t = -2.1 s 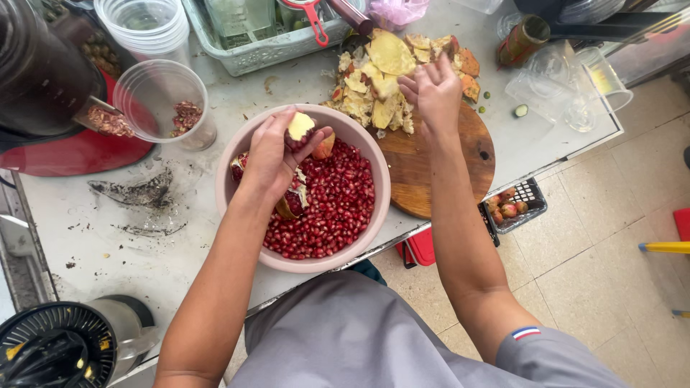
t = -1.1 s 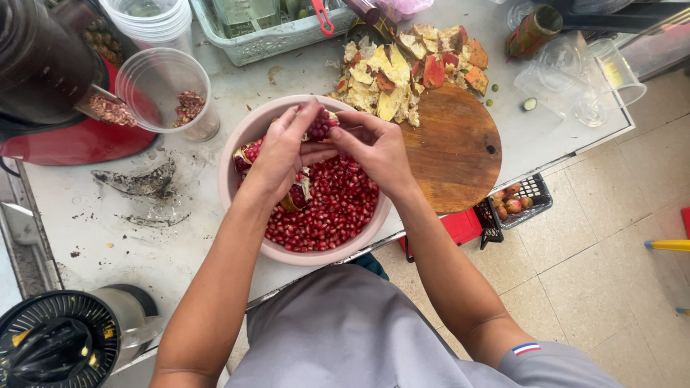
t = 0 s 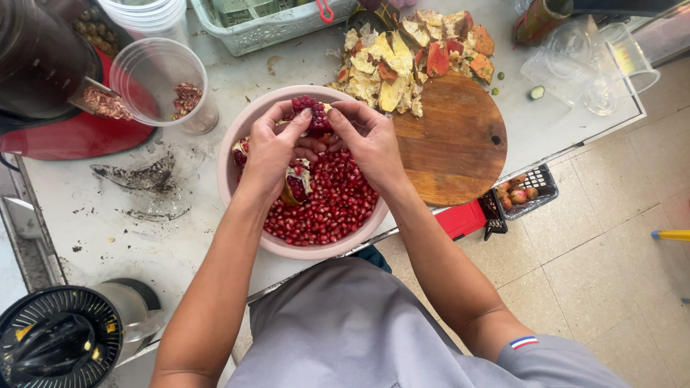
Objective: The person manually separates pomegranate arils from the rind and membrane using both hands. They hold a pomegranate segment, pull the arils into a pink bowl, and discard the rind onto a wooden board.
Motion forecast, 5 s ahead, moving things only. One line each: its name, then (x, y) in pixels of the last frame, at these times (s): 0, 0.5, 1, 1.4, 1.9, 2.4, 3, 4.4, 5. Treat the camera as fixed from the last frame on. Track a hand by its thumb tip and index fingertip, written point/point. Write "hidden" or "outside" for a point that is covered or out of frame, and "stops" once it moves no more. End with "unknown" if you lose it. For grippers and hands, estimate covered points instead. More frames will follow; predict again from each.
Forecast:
pomegranate segment: (310, 114) (312, 117) (315, 121) (316, 120) (317, 121) (316, 126) (310, 117) (316, 124) (318, 128)
left hand: (305, 113)/(311, 106) (302, 111)/(309, 111) (302, 113)/(312, 113) (301, 108)/(313, 113) (301, 103)/(310, 115) (300, 104)/(314, 112) (301, 107)/(308, 97) (313, 131)/(313, 108) (316, 134)/(313, 115)
right hand: (337, 116)/(329, 111) (338, 118)/(329, 109) (342, 122)/(334, 113) (350, 118)/(338, 116) (347, 121)/(338, 110) (345, 119)/(330, 109) (345, 119)/(332, 111) (337, 118)/(326, 120) (327, 131)/(323, 118)

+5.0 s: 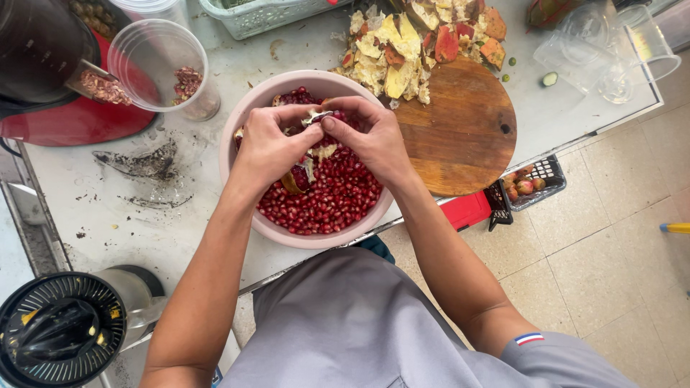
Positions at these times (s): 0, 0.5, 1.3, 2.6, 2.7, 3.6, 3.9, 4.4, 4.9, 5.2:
pomegranate segment: (321, 119) (318, 119) (324, 105) (317, 112) (317, 113) (316, 110) stops
left hand: (319, 125)/(317, 105) (315, 112)/(310, 95) (319, 114)/(314, 93) (317, 131)/(316, 103) (316, 131)/(315, 103) (314, 131)/(308, 94) (318, 133)/(312, 102) (320, 125)/(307, 94) stops
right hand: (331, 122)/(327, 108) (352, 105)/(335, 103) (337, 112)/(337, 87) (332, 111)/(324, 112) (334, 111)/(323, 114) (337, 109)/(324, 106) (326, 121)/(324, 103) (328, 114)/(321, 96) (334, 109)/(328, 98) (344, 100)/(329, 93)

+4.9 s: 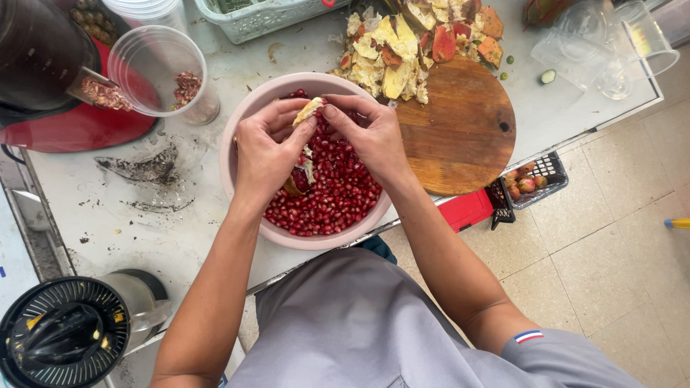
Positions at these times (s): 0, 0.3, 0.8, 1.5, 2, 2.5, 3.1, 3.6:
pomegranate segment: (309, 112) (310, 111) (315, 112) (304, 116) (300, 127) (302, 128) (290, 123) (288, 123)
left hand: (313, 123)/(308, 104) (310, 119)/(308, 99) (317, 122)/(314, 104) (311, 116)/(316, 108) (314, 130)/(312, 116) (309, 133)/(306, 116) (298, 124)/(297, 116) (294, 122)/(297, 116)
right hand: (330, 111)/(325, 101) (340, 102)/(325, 95) (333, 105)/(326, 91) (325, 129)/(322, 100) (323, 133)/(316, 111) (338, 124)/(322, 110) (338, 146)/(324, 112) (337, 137)/(322, 117)

